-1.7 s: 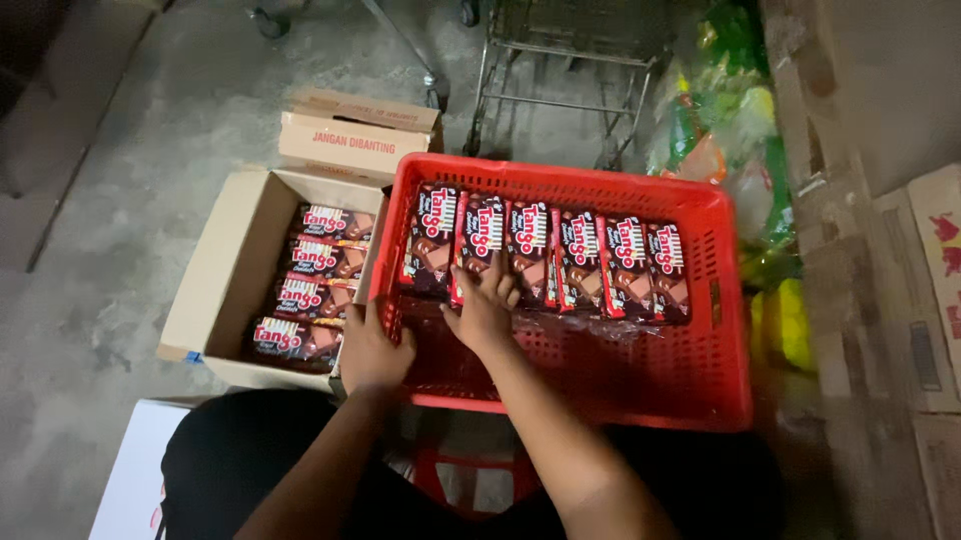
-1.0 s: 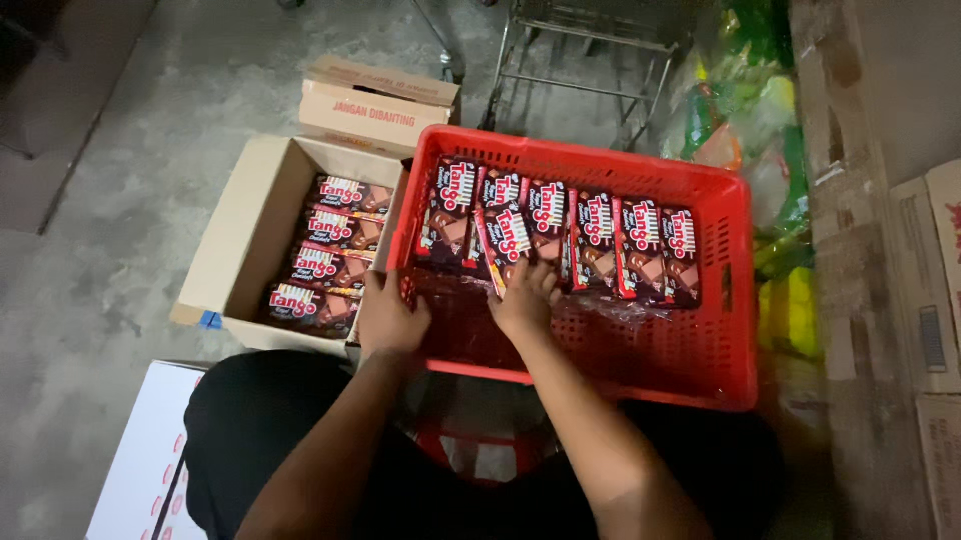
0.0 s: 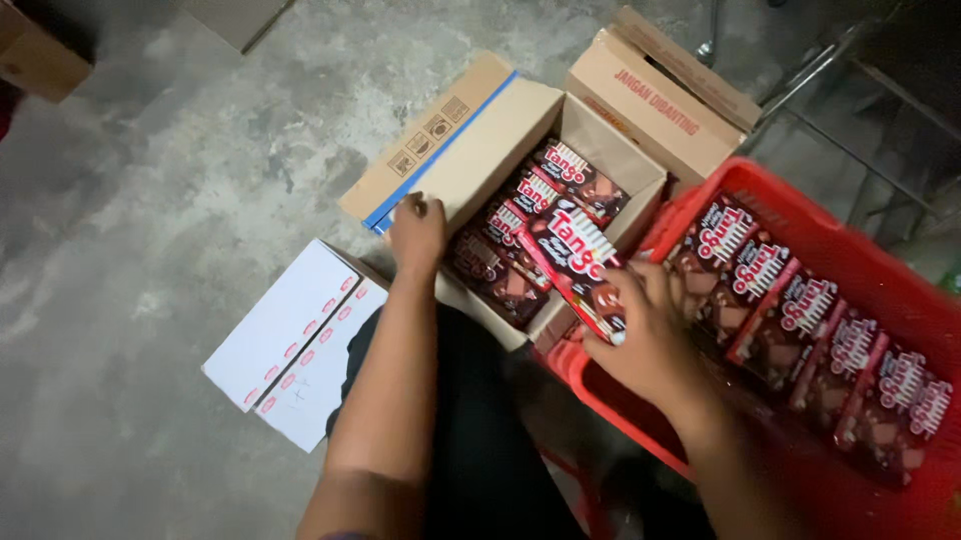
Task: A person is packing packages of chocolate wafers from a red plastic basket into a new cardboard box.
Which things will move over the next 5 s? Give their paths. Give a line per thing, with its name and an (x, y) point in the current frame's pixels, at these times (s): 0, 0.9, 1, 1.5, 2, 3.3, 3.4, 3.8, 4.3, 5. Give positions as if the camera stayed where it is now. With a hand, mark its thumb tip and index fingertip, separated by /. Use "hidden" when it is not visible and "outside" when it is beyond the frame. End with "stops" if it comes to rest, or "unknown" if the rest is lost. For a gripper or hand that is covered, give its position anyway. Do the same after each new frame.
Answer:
Tango chocolate wafer pack: (581, 270) (524, 235) stops
Tango chocolate wafer pack: (706, 255) (706, 255) (706, 255) (706, 255) (706, 255) (706, 255) (706, 255) (707, 252) (721, 284) (763, 388)
left hand: (435, 200)/(421, 196) (459, 195)/(455, 210) (460, 195)/(455, 207) (458, 199)/(454, 208) (461, 202)/(458, 212) (662, 376)/(646, 367) (663, 375)/(648, 366) (663, 370)/(636, 369) (670, 370)/(639, 371) (659, 354)/(639, 367)
right hand: (588, 341)/(602, 274) (531, 280)/(522, 230) (531, 281)/(521, 235) (504, 299)/(495, 255) (524, 291)/(540, 236) (752, 388)/(742, 372) (742, 362)/(738, 339) (672, 326)/(687, 268) (690, 329)/(741, 308) (776, 425)/(783, 371)

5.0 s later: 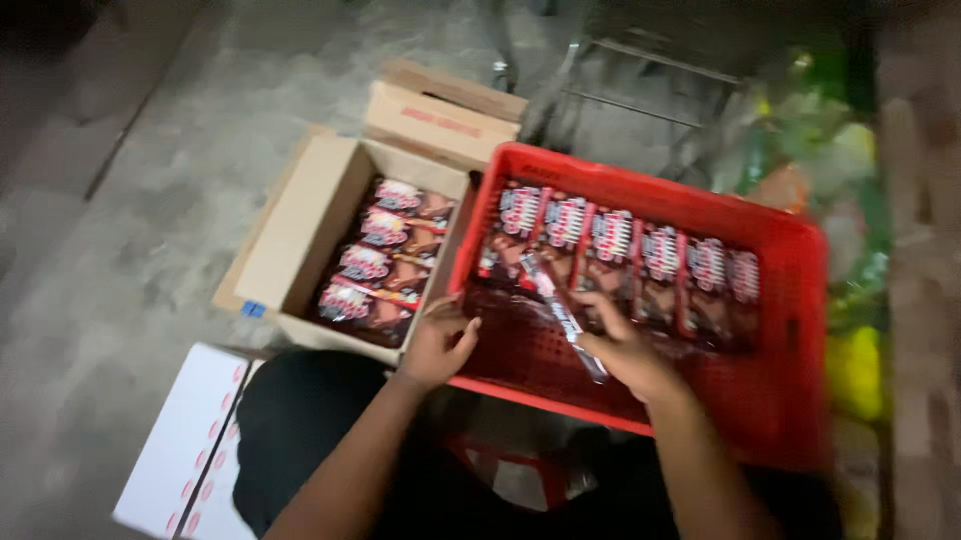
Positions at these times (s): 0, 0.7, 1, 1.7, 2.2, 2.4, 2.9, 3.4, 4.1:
Tango chocolate wafer pack: (566, 315) (397, 233) (391, 235) (386, 236) (383, 235) (387, 234) stops
left hand: (478, 323)/(472, 341) (306, 271)/(300, 270) (306, 265)/(311, 264) (300, 272)/(307, 270) (297, 258)/(301, 262) (297, 259)/(302, 262) (318, 290)/(314, 281) (331, 253)/(339, 249) (499, 367)/(496, 355)
right hand: (568, 338)/(566, 295) (415, 278)/(394, 227) (403, 259)/(389, 216) (401, 266)/(371, 231) (355, 297)/(353, 244) (367, 309)/(355, 251) (368, 304)/(368, 277) (547, 363)/(532, 356) (735, 320)/(734, 323)

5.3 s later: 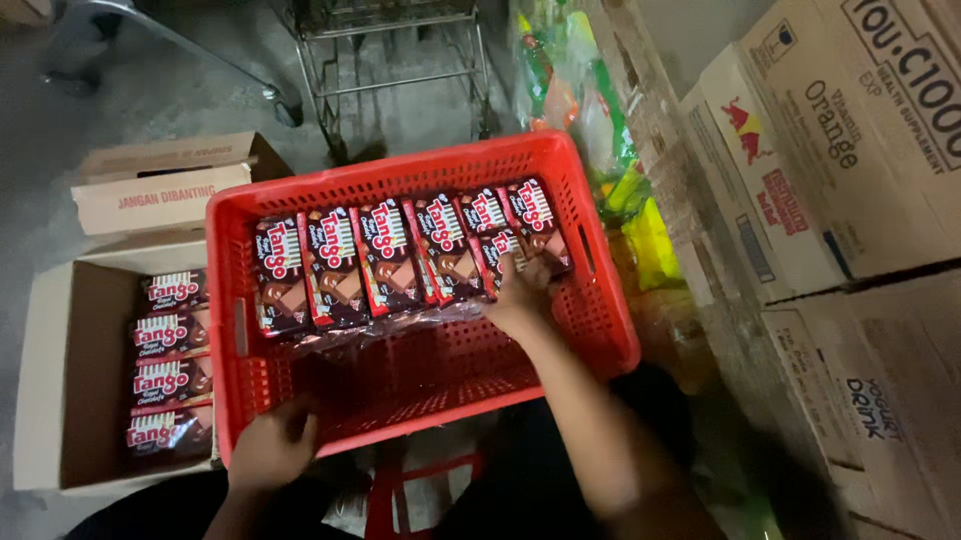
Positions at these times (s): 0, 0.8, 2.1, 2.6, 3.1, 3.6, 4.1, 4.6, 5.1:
Tango chocolate wafer pack: (503, 260) (364, 352) (178, 290) (182, 285) (197, 284) (182, 286) stops
left hand: (312, 418)/(321, 409) (31, 397)/(33, 386) (36, 410)/(71, 405) (42, 409)/(72, 404) (39, 410)/(70, 406) (39, 410)/(72, 405) (54, 403)/(79, 399) (183, 381)/(197, 374) (312, 422)/(313, 417)
right hand: (473, 302)/(504, 252) (351, 389)/(336, 328) (188, 315)/(154, 290) (192, 333)/(172, 284) (222, 344)/(200, 290) (201, 344)/(172, 302) (180, 353)/(145, 354) (413, 363)/(392, 359) (473, 306)/(479, 308)

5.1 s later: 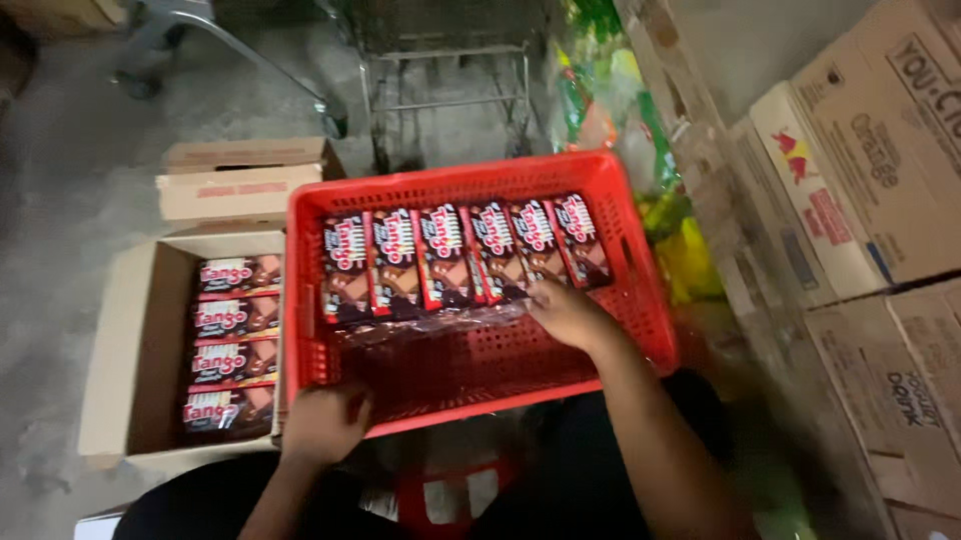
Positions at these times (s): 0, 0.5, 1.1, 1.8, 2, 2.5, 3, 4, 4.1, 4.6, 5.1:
Tango chocolate wafer pack: (497, 251) (498, 248) (502, 267) (472, 308) (453, 322) (380, 287) (216, 351) (244, 403) (243, 404) (224, 408) (229, 406)
left hand: (368, 404)/(366, 401) (365, 405)/(363, 399) (366, 405)/(364, 406) (371, 399)/(362, 398) (367, 397)/(360, 397) (309, 409)/(303, 433) (112, 419)/(108, 407) (158, 404)/(157, 392) (164, 399)/(163, 388) (155, 406)/(155, 393) (159, 405)/(159, 394)
right hand: (525, 303)/(528, 307) (485, 288)/(515, 245) (489, 306)/(511, 263) (482, 374)/(481, 312) (464, 386)/(459, 322) (383, 336)/(373, 292) (249, 390)/(204, 344) (264, 424)/(221, 405) (265, 424)/(221, 409) (233, 421)/(206, 417) (250, 418)/(209, 417)

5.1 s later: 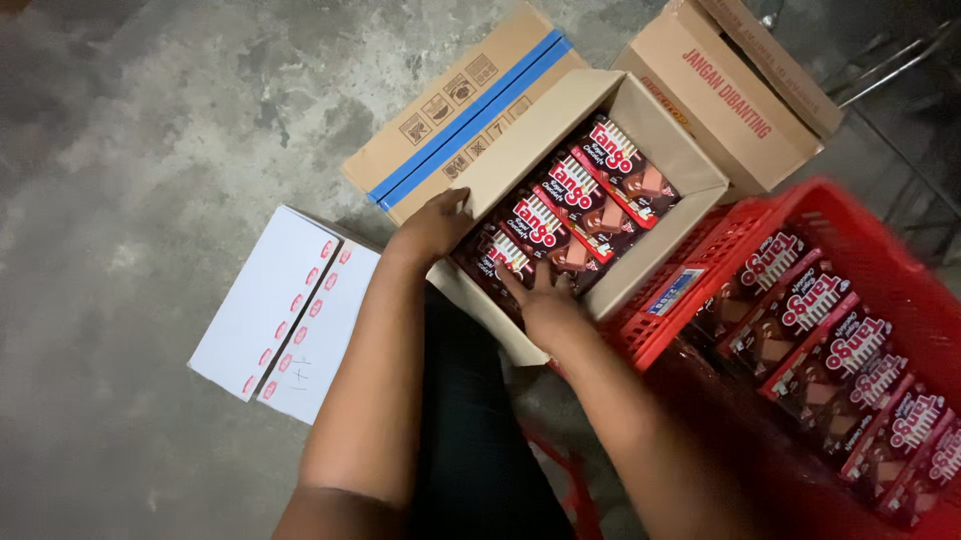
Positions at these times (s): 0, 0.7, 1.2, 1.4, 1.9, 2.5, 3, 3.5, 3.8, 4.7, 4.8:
Tango chocolate wafer pack: (833, 364) (833, 364) (833, 364) (833, 364) (833, 364) (833, 364) (831, 373) (822, 373) (823, 389) (729, 397) (668, 338)
left hand: (472, 212)/(466, 191) (473, 213)/(467, 190) (471, 231)/(479, 213) (572, 342)/(589, 337) (681, 453)/(668, 429) (699, 468)/(661, 448) (691, 463)/(661, 454) (692, 462)/(652, 452) (724, 475)/(677, 503) (474, 304)/(456, 256) (468, 302)/(447, 245)
right hand: (536, 312)/(503, 269) (539, 318)/(497, 283) (644, 457)/(617, 443) (752, 527)/(724, 511) outside (860, 455)/(879, 435) (765, 407)/(811, 393) (759, 408)/(827, 403) (780, 416)/(838, 417) (738, 455)/(753, 403) (669, 402)/(681, 346)

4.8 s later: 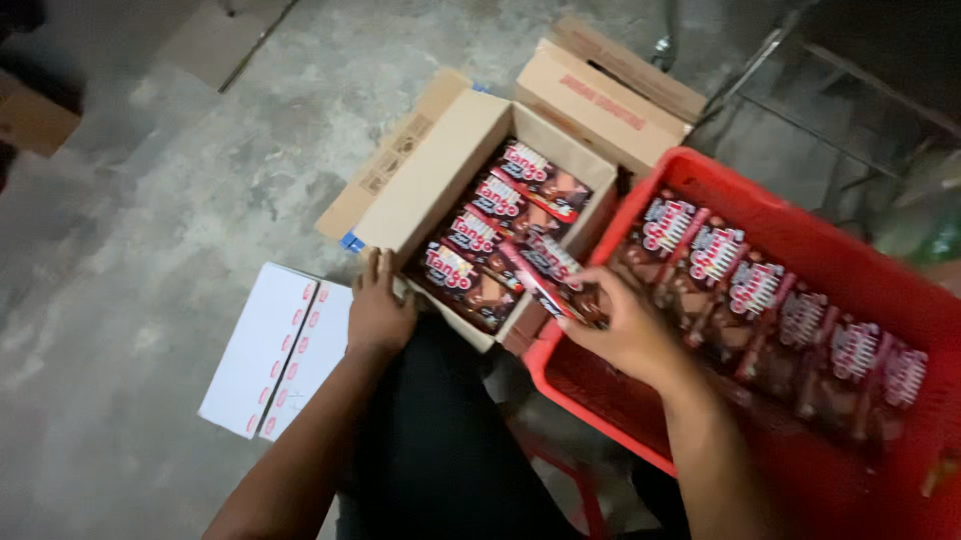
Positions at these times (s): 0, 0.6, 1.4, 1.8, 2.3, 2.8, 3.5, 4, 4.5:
Tango chocolate wafer pack: (559, 282) (487, 240) stops
left hand: (410, 293)/(387, 251) (403, 287)/(389, 247) (406, 288)/(389, 246) (405, 286)/(388, 246) (407, 280)/(390, 248) (425, 295)/(419, 277) (579, 317)/(562, 315) stops
right hand: (563, 329)/(568, 285) (486, 272)/(485, 219) (466, 303)/(464, 254) (462, 298)/(464, 245) (482, 301)/(475, 257) (549, 358)/(530, 354) (762, 455)/(753, 439) (690, 327)/(722, 302) (640, 333)/(667, 309)

